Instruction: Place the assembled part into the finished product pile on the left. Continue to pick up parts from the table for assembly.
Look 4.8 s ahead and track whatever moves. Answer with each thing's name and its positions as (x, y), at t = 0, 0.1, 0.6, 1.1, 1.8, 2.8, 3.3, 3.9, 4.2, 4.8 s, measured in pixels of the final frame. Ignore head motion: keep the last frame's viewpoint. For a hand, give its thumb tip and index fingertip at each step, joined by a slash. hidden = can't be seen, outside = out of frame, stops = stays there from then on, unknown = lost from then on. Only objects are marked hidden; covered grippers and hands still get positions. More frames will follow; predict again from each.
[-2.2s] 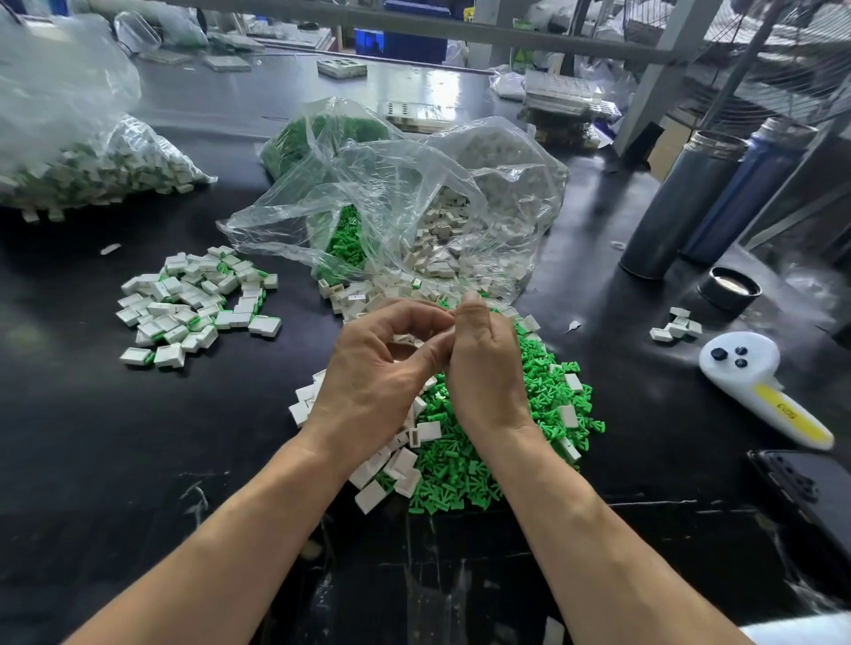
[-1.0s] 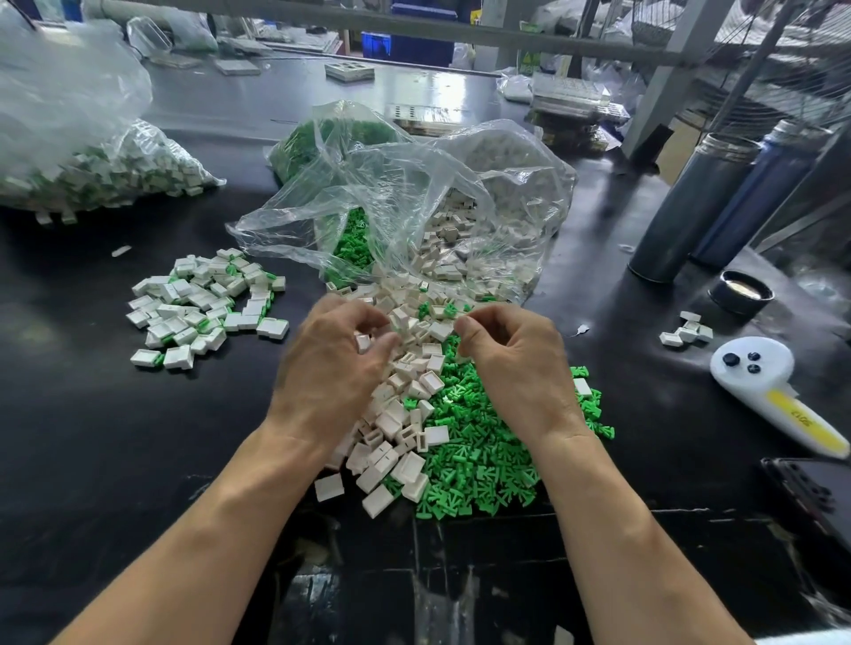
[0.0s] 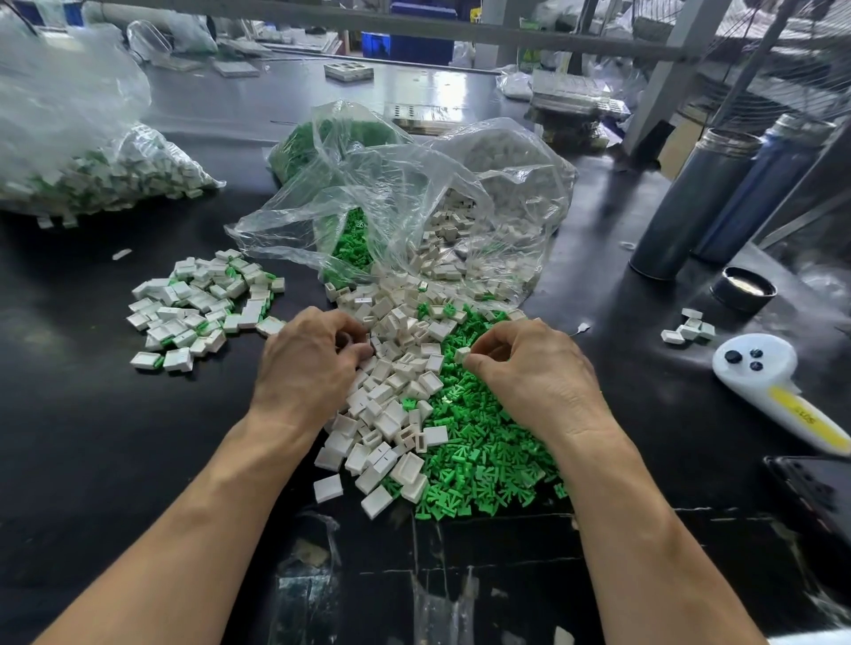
white plastic housing: hidden hidden (358, 334) (398, 321) (412, 332) (424, 326) (420, 323) (419, 336) (422, 333) (428, 331)
green plastic insert: hidden hidden hidden hidden (459, 325) (438, 323) (434, 317) hidden hidden hidden
left hand: (373, 346)/(367, 333) (373, 347)/(368, 329) (367, 336)/(358, 319) (406, 325)/(394, 315) (418, 344)/(417, 315) (424, 341)/(422, 317) (424, 334)/(422, 312) (414, 344)/(426, 319) (419, 335)/(429, 314) (426, 335)/(433, 309)
right hand: (460, 348)/(473, 352) (459, 356)/(473, 354) (455, 362)/(465, 366) (473, 323)/(473, 331) (464, 320)/(459, 310) (443, 314)/(443, 313) (436, 319)/(433, 327) (432, 333)/(432, 343) (440, 327)/(437, 337) (442, 328)/(444, 340)

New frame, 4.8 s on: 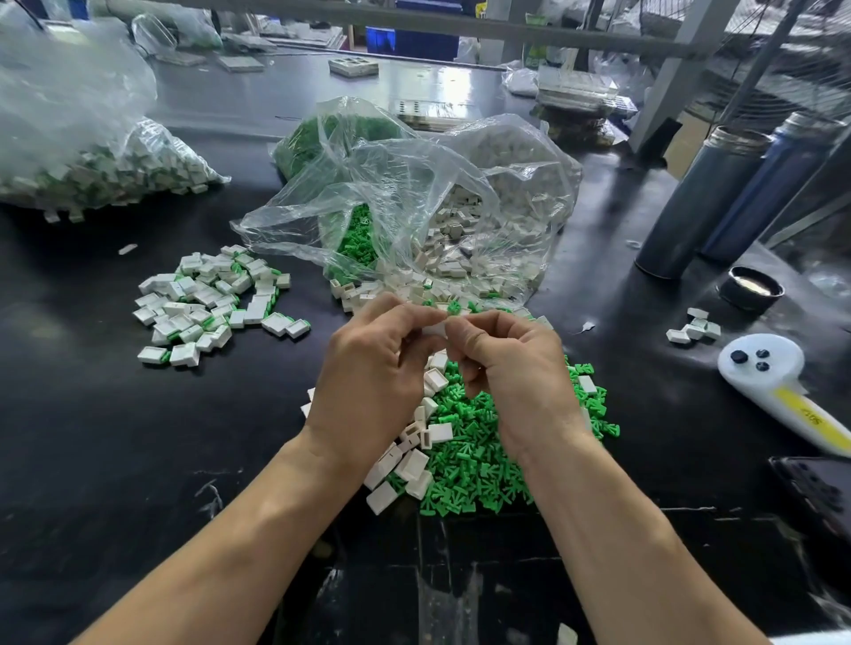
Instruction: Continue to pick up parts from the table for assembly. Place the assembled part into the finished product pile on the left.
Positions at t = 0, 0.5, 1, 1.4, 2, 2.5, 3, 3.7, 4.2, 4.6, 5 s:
white plastic housing: (433, 328) (441, 318) (459, 327) (450, 322) (439, 318) (452, 325) (451, 324) (416, 306) (425, 321) (350, 322) (297, 322)
green plastic insert: hidden (462, 312) (471, 321) (468, 316) (453, 312) (461, 321) (460, 318) (426, 305) (437, 318) (361, 320) (305, 322)
left hand: (432, 332)/(439, 307) (450, 330)/(450, 306) (469, 336)/(468, 314) (466, 334)/(459, 310) (456, 325)/(452, 317) (463, 332)/(460, 322) (461, 333)/(461, 323) (430, 318)/(419, 301) (439, 328)/(432, 316) (338, 322)/(328, 319) (297, 319)/(291, 315)
right hand: (448, 326)/(449, 338) (478, 277)/(425, 344) (488, 299)/(427, 320) (485, 284)/(423, 332) (464, 281)/(418, 351) (474, 297)/(414, 312) (477, 296)/(416, 328) (437, 307)/(431, 308) (449, 308)/(443, 320) (483, 288)/(473, 327) (493, 295)/(484, 332)

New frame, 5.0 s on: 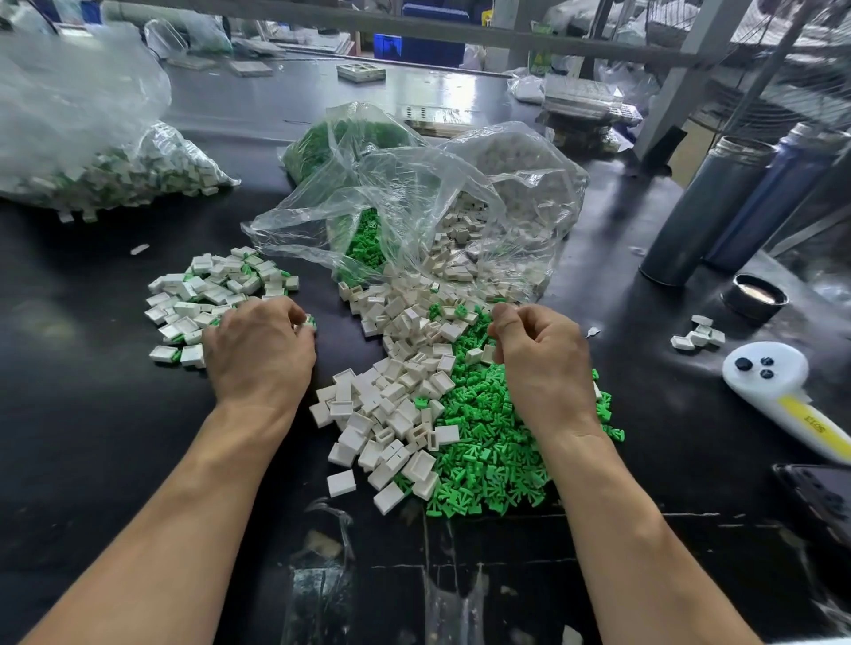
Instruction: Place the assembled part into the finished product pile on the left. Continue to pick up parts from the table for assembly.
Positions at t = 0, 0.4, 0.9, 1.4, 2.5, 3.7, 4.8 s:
white plastic housing: hidden hidden (395, 363) (396, 348) (423, 323) (425, 324) (423, 337)
left hand: (306, 320)/(300, 316) (390, 334)/(384, 335) (402, 367)/(406, 357) (399, 350)/(396, 340) (413, 335)/(423, 317) (419, 332)/(421, 317) (413, 347)/(426, 339)
right hand: (500, 299)/(490, 335) (515, 321)/(508, 320) (506, 340)/(504, 327) (499, 334)/(503, 325) (443, 320)/(443, 312) (438, 326)/(438, 327) (433, 344)/(435, 348)

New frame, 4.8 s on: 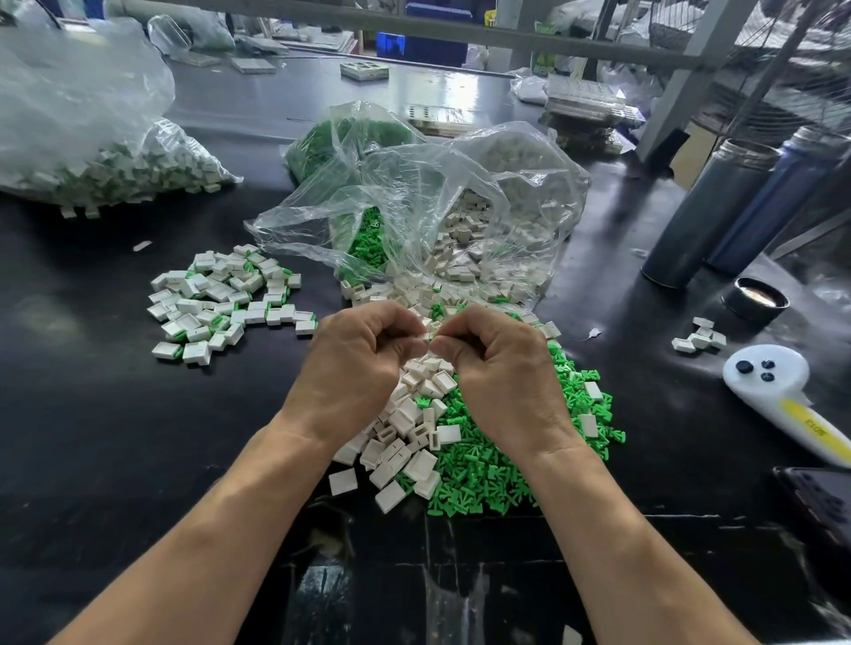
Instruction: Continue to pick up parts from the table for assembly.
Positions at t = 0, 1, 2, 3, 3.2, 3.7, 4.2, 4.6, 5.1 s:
white plastic housing: (425, 336) (453, 333) (445, 321) (447, 322) (445, 322) (443, 324) (438, 316) (430, 319) (392, 326)
green plastic insert: hidden (465, 331) (453, 317) (455, 318) (454, 317) (451, 315) (447, 313) (438, 314) (402, 324)
left hand: (415, 347)/(428, 338) (452, 340)/(455, 332) (450, 325)/(448, 322) (456, 330)/(458, 327) (456, 330)/(458, 327) (455, 328)/(458, 328) (447, 321)/(445, 311) (439, 331)/(435, 310) (405, 331)/(399, 320)
right hand: (436, 344)/(438, 348) (476, 291)/(432, 349) (465, 284)/(431, 357) (460, 295)/(425, 339) (458, 296)/(423, 337) (455, 295)/(423, 345) (468, 291)/(441, 344) (445, 319)/(444, 321) (468, 315)/(467, 324)

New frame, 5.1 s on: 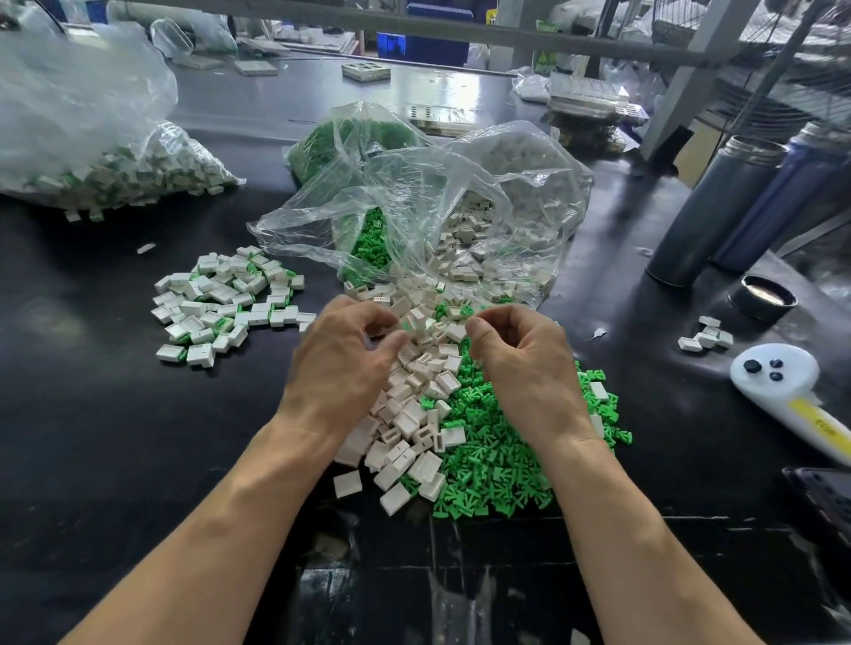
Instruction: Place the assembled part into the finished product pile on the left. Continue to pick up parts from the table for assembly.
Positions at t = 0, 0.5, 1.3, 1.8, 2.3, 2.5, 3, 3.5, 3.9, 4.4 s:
white plastic housing: (396, 327) (323, 330) (311, 330) stops
green plastic insert: (406, 324) (331, 330) (322, 327) stops
white plastic housing: hidden hidden (410, 347) (405, 326) (434, 329) (435, 331) (430, 323) (431, 330) (430, 324) (431, 321)
left hand: (409, 331)/(402, 320) (327, 325)/(322, 329) (422, 355)/(416, 337) (413, 331)/(410, 312) (435, 338)/(439, 318) (441, 340)/(442, 323) (438, 335)/(436, 322) (441, 342)/(442, 328) (437, 335)/(441, 324) (437, 330)/(440, 327)
right hand: (472, 315)/(471, 325) (519, 319)/(518, 329) (502, 355)/(507, 361) (507, 325)/(512, 336) (460, 328)/(460, 313) (459, 328)/(455, 315) (460, 332)/(456, 313) (451, 331)/(453, 318) (454, 334)/(451, 312) (458, 326)/(454, 314)

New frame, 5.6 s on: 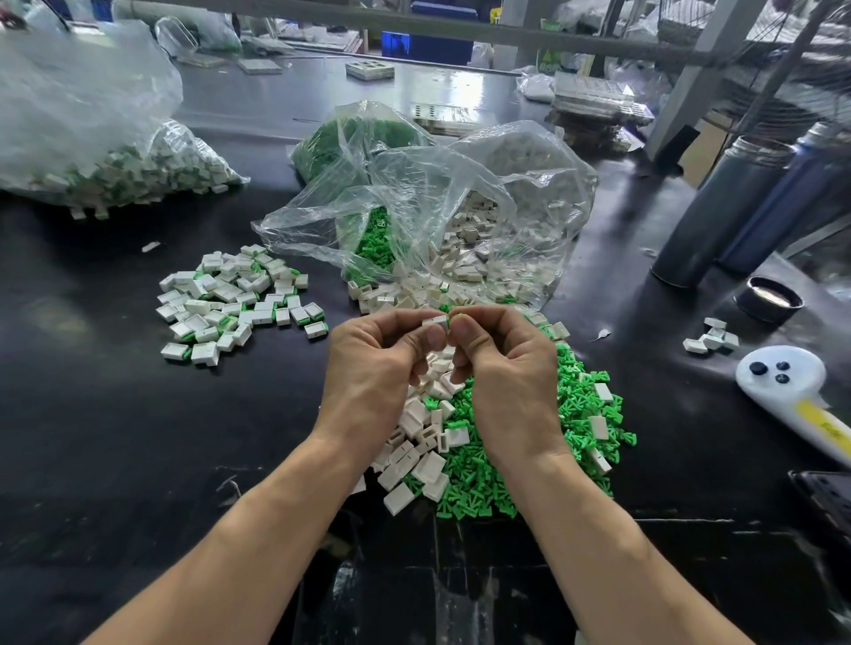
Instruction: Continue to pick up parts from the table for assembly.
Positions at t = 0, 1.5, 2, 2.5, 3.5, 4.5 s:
white plastic housing: (435, 321) (443, 317) (463, 326) (468, 332) (468, 329) (434, 314)
green plastic insert: (448, 321) (459, 316) (475, 323) (479, 328) hidden (443, 311)
left hand: (439, 332)/(444, 322) (451, 324)/(447, 313) (465, 335)/(464, 326) (474, 340)/(474, 332) (474, 336)/(477, 326) (444, 324)/(437, 306)
right hand: (456, 321)/(453, 323) (495, 283)/(450, 320) (483, 291)/(433, 337) (488, 300)/(432, 309) (490, 305)/(431, 307) (451, 313)/(446, 311)

